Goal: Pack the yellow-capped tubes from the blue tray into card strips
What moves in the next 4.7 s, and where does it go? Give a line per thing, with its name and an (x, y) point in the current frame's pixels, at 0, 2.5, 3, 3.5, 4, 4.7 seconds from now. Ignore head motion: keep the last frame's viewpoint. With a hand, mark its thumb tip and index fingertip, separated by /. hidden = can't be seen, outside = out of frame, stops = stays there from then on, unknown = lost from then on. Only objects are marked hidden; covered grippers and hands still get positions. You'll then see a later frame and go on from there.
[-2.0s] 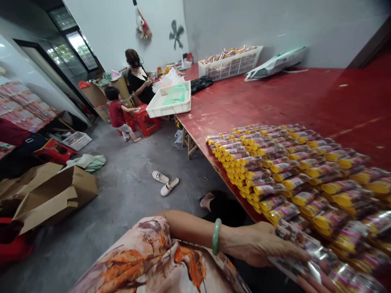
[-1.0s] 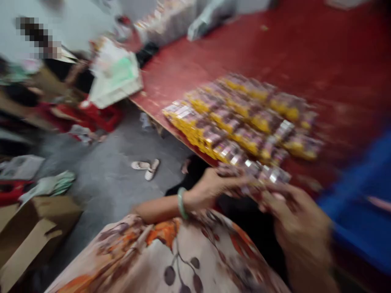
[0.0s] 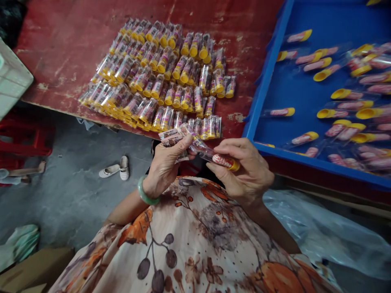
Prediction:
stack of printed card strips: (173, 138) (160, 138) (183, 136) (185, 139) (180, 137) (157, 82)
yellow-capped pink tube: (221, 160) (177, 137) (202, 134) (202, 136) (198, 136) (167, 81)
left hand: (194, 134)/(190, 138) (179, 141)/(185, 141) (205, 138)/(203, 139) (205, 141)/(203, 145) (205, 141)/(200, 146) (171, 88)/(162, 92)

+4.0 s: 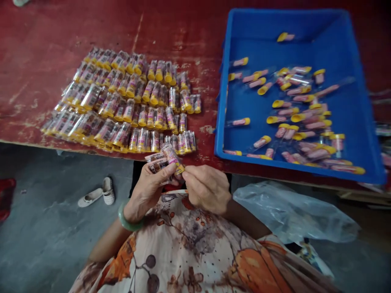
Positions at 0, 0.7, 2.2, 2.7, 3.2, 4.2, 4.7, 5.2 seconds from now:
stack of printed card strips: (157, 163) (129, 110) hidden (141, 186) (127, 173) (139, 175) (150, 176) (155, 179)
yellow-capped pink tube: (173, 160) (140, 108) hidden hidden hidden hidden hidden hidden
yellow-capped pink tube: (239, 122) (236, 124) hidden hidden hidden (159, 175) (166, 177) (171, 178)
left hand: (180, 165)/(178, 168) (144, 114)/(136, 118) unknown
right hand: (187, 182)/(181, 178) (248, 124)/(241, 125) unknown

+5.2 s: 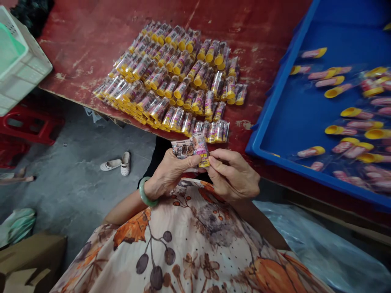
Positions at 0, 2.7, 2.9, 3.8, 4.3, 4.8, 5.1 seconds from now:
stack of printed card strips: (183, 150) (176, 150) (172, 151) (157, 147) (156, 152) (154, 152) (160, 152)
yellow-capped pink tube: (310, 152) (216, 142) (209, 143) (186, 163) (187, 164) (180, 163) (179, 152)
left hand: (204, 156)/(203, 150) (191, 155)/(194, 148) (187, 155)/(189, 149) (168, 140)/(171, 136) (168, 148)/(173, 142) (165, 150)/(171, 142) (176, 156)/(179, 150)
right hand: (209, 163)/(204, 163) (201, 150)/(208, 138) (192, 150)/(203, 138) (187, 165)/(178, 155) (180, 166)/(182, 160) (178, 169)/(174, 162) (180, 167)/(187, 158)

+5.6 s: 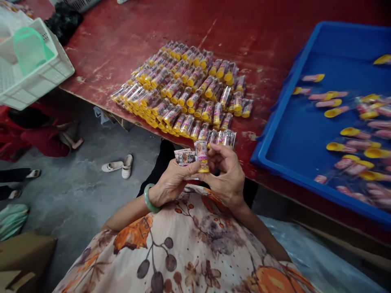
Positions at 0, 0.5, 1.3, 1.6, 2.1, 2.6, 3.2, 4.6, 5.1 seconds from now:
stack of printed card strips: (185, 157) (189, 159) (189, 161) (178, 138) (216, 126) (215, 141) (211, 144) (207, 145) (206, 145)
yellow-capped pink tube: (202, 156) (206, 159) (206, 159) (192, 134) (220, 128) (220, 132) stops
yellow-capped pink tube: hidden hidden hidden hidden (375, 162) (382, 138) (226, 172) (242, 167) (230, 161)
left hand: (201, 164)/(202, 159) (209, 168)/(207, 161) (212, 171)/(208, 162) (199, 143)/(190, 147) (221, 134)/(213, 136) (233, 140)/(229, 138) (232, 149)/(223, 146) (229, 142)/(221, 142) (229, 151)/(220, 145)
right hand: (194, 170)/(210, 147) (214, 173)/(211, 168) (214, 173)/(209, 169) (219, 172)/(224, 164) (354, 152)/(354, 157) (364, 137)/(377, 130) (224, 158)/(224, 164) (239, 175)/(252, 167) (220, 169)/(234, 162)

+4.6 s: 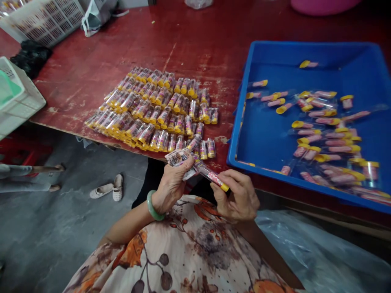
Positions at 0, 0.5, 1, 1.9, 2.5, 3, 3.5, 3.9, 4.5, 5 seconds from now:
stack of printed card strips: (179, 160) (178, 161) (181, 164) (179, 166) (147, 136) (163, 157) (199, 155) (205, 152) (197, 154) (188, 152)
yellow-capped pink tube: (212, 177) (201, 173) (198, 168) (196, 169) (155, 134) hidden hidden hidden hidden hidden
yellow-capped pink tube: (285, 169) (285, 169) (285, 169) (285, 169) (285, 169) (285, 169) (284, 159) (282, 149) (219, 173) (218, 175)
left hand: (196, 156)/(192, 155) (197, 164)/(192, 158) (201, 171)/(195, 162) (201, 174)/(197, 164) (160, 141)/(149, 148) (167, 143)/(170, 146) (213, 160)/(207, 159) (221, 159)/(212, 155) (209, 155)/(205, 150) (201, 151)/(197, 145)
right hand: (213, 183)/(218, 176) (196, 181)/(203, 174) (209, 180)/(204, 174) (207, 180)/(200, 177) (213, 177)/(212, 175) (310, 145)/(302, 144) (294, 154)/(275, 146) (284, 147)/(281, 148) (217, 163)/(217, 165) (227, 181)/(223, 174)

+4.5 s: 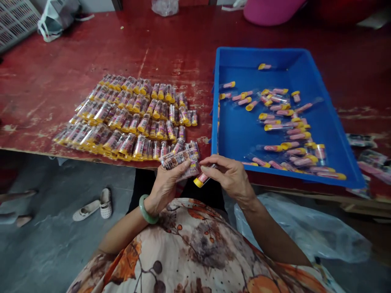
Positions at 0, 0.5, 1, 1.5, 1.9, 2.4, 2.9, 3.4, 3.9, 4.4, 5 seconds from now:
stack of printed card strips: (181, 160) (173, 159) (176, 164) (178, 165) (175, 169) (179, 169) (170, 171) stops
yellow-capped pink tube: (204, 177) (203, 180) (204, 217) (207, 184) (206, 178) (219, 181) (206, 189) (200, 184) (201, 182) (198, 181) (196, 180)
left hand: (192, 161)/(188, 155) (184, 157)/(180, 151) (184, 159)/(180, 150) (188, 162)/(185, 156) (191, 166)/(187, 160) (188, 162)/(186, 160) (186, 165)/(184, 163) (189, 169)/(182, 163) (186, 166)/(183, 163) (182, 162)/(179, 158) (185, 167)/(182, 165)
right hand: (201, 167)/(202, 169) (212, 184)/(208, 177) (210, 207)/(214, 191) (203, 177)/(202, 174) (200, 171)/(201, 173) (216, 183)/(217, 178) (199, 190)/(204, 190) (195, 189)/(198, 187) (197, 188)/(198, 188) (195, 186)/(193, 187) (194, 185)/(192, 186)

